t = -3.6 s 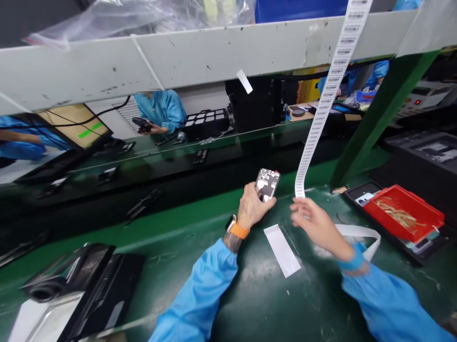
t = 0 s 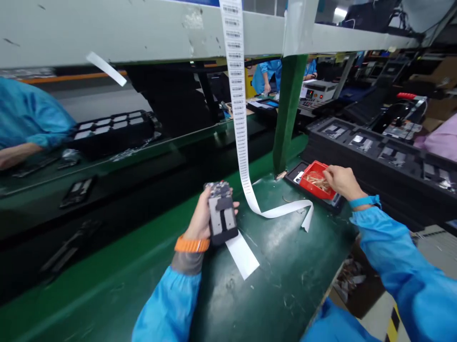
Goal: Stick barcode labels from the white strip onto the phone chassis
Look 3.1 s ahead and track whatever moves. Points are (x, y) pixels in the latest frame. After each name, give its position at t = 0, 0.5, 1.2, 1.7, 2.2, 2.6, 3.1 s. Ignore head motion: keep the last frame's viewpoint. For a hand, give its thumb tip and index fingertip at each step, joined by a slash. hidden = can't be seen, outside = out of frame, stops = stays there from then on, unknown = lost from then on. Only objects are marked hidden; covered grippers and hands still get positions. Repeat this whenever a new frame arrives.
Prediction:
black phone chassis: (222, 213) (238, 207) (231, 250) (238, 258) (237, 260) (244, 244) (206, 233)
long white barcode label strip: (240, 119) (240, 119) (237, 150) (236, 151) (237, 146) (236, 135) (236, 135)
small barcode label: hidden hidden hidden (256, 217) (255, 218) (274, 201) (270, 193)
left hand: (204, 192)/(226, 194) (229, 181)/(251, 186) (221, 221)/(249, 229) (215, 217)/(257, 219) (215, 219)/(254, 225) (226, 208)/(254, 209) (174, 216)/(192, 221)
right hand: (324, 174)/(326, 179) (309, 174)/(307, 171) (255, 217)/(249, 213) (264, 220)/(256, 223) (263, 219)/(255, 222) (277, 200)/(276, 202) (270, 197)/(274, 195)

